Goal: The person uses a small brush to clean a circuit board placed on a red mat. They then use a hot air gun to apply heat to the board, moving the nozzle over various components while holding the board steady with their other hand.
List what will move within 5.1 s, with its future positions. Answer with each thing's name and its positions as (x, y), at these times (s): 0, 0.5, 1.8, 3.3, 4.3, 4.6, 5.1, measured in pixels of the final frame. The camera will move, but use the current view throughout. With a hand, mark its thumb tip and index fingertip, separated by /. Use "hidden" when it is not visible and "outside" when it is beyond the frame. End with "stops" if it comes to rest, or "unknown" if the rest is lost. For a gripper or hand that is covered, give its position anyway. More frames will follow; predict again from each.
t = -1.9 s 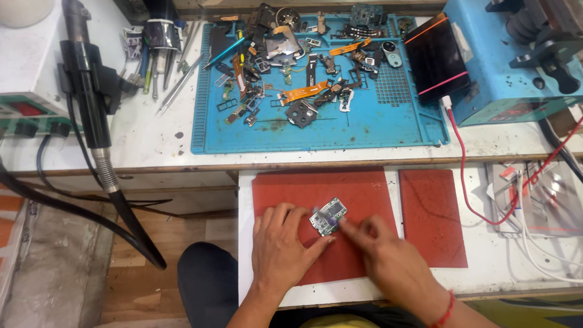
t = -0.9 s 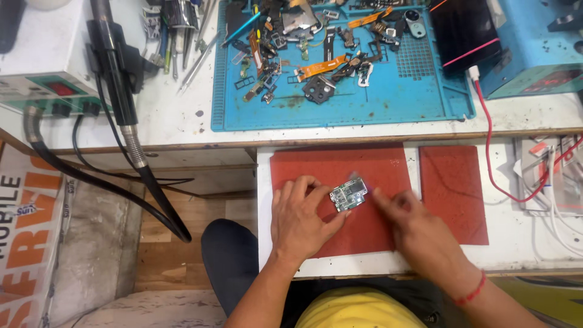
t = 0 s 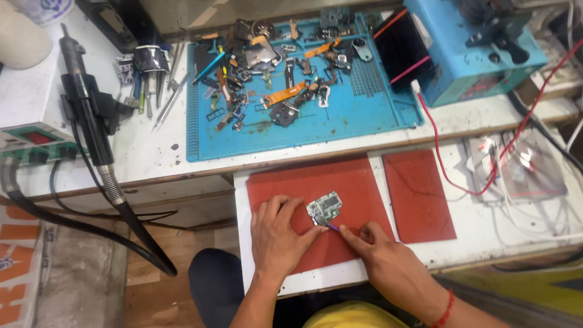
purple toothbrush: (332, 227) (331, 215) (332, 210) (329, 204) (332, 208) (328, 223) (330, 223)
small green circuit board: (324, 208) (320, 209) (284, 227) (317, 207) (319, 212) (321, 210) (323, 209)
left hand: (324, 226)/(302, 196) (318, 226)/(303, 200) (292, 253)/(279, 217) (316, 225)/(296, 191) (322, 231)/(301, 212) (322, 230)/(303, 212) (322, 229)/(302, 206)

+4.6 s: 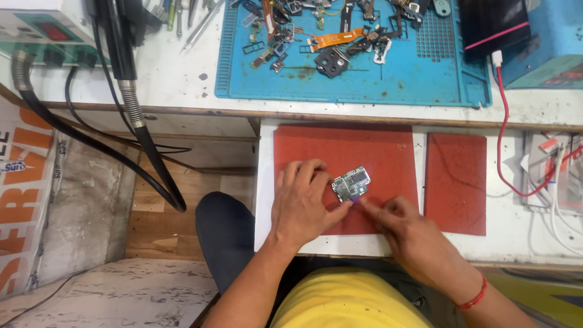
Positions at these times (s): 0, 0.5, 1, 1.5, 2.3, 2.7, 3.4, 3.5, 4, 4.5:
purple toothbrush: (353, 198) (356, 198) (361, 192) (371, 188) (353, 196) (366, 200) (370, 190) (372, 188) (369, 185) (358, 196)
right hand: (387, 229)/(362, 198) (387, 226)/(360, 193) (393, 220)/(365, 186) (403, 223)/(378, 186) (390, 224)/(363, 191) (399, 236)/(375, 198) (398, 232)/(375, 188) (409, 231)/(382, 189) (400, 225)/(379, 189) (392, 226)/(370, 194)

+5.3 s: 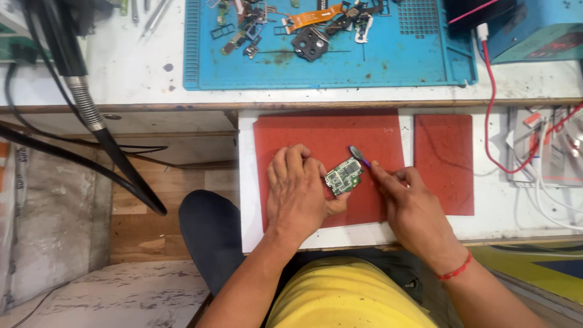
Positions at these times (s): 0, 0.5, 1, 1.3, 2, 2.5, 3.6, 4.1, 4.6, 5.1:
purple toothbrush: (363, 161) (351, 173) (350, 186) (353, 164) (354, 165) (357, 166) (345, 192) (348, 177) (359, 165) (362, 169)
right hand: (387, 192)/(373, 163) (384, 214)/(362, 178) (384, 222)/(362, 190) (383, 200)/(363, 165) (394, 197)/(368, 165) (390, 198)/(368, 169) (382, 221)/(355, 187) (387, 212)/(360, 178) (390, 201)/(372, 169) (392, 212)/(374, 173)

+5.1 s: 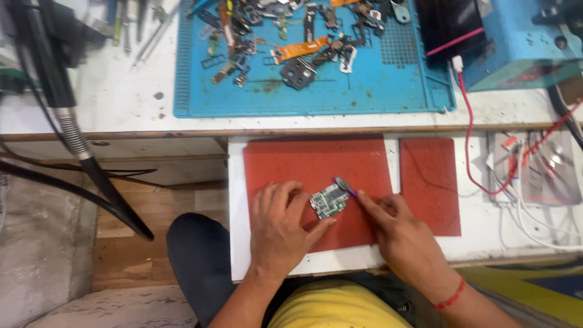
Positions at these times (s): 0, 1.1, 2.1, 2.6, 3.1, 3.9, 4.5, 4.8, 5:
purple toothbrush: (351, 191) (334, 215) (341, 201) (334, 211) (340, 195) (346, 182) (333, 210) (348, 196) (335, 211)
right hand: (382, 232)/(363, 195) (367, 239)/(341, 207) (377, 235)/(349, 202) (367, 237)/(344, 209) (372, 227)/(350, 197) (376, 213)/(356, 186) (367, 233)/(338, 202) (376, 231)/(351, 199) (367, 238)/(347, 212)

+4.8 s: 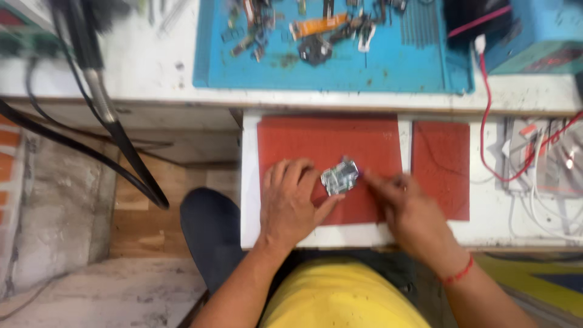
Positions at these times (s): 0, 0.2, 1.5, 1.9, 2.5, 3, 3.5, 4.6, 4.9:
purple toothbrush: (357, 172) (343, 187) (353, 164) (350, 177) (349, 173) (341, 179) (351, 184) (320, 214) (331, 231)
left hand: (339, 196)/(319, 172) (337, 196)/(318, 171) (339, 195)/(319, 171) (340, 195)/(319, 170) (337, 194)/(318, 170) (339, 196)/(319, 167) (339, 194)/(319, 169) (314, 194)/(338, 199) (334, 209)/(353, 224)
right hand: (382, 209)/(361, 176) (373, 215)/(355, 188) (382, 195)/(362, 166) (383, 207)/(360, 176) (377, 206)/(357, 177) (376, 210)/(349, 177) (378, 215)/(357, 181) (352, 220)/(350, 193) (353, 206)/(346, 185)

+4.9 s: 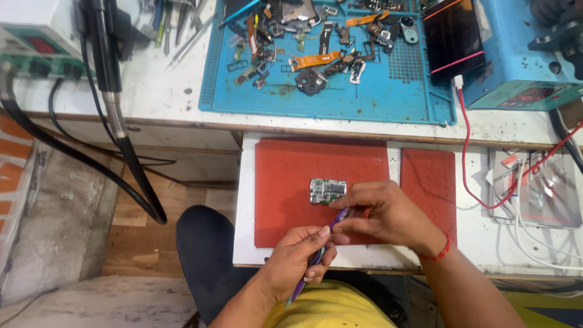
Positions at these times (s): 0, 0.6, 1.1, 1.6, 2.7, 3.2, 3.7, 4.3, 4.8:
purple toothbrush: (320, 250) (310, 213) (318, 198) (302, 202) (301, 192) (304, 194) (318, 206) (306, 200) (312, 203)
left hand: (323, 229)/(341, 244) (297, 239)/(301, 220) (304, 228)/(303, 212) (298, 227)/(293, 214) (294, 216)/(287, 200) (297, 215)/(290, 200) (306, 224)/(302, 211) (294, 221)/(294, 207) (303, 225)/(298, 210)
right hand: (341, 226)/(334, 206) (352, 186)/(349, 166) (340, 205)/(341, 179) (342, 205)/(342, 180) (343, 195)/(346, 178) (343, 194)/(342, 177) stops

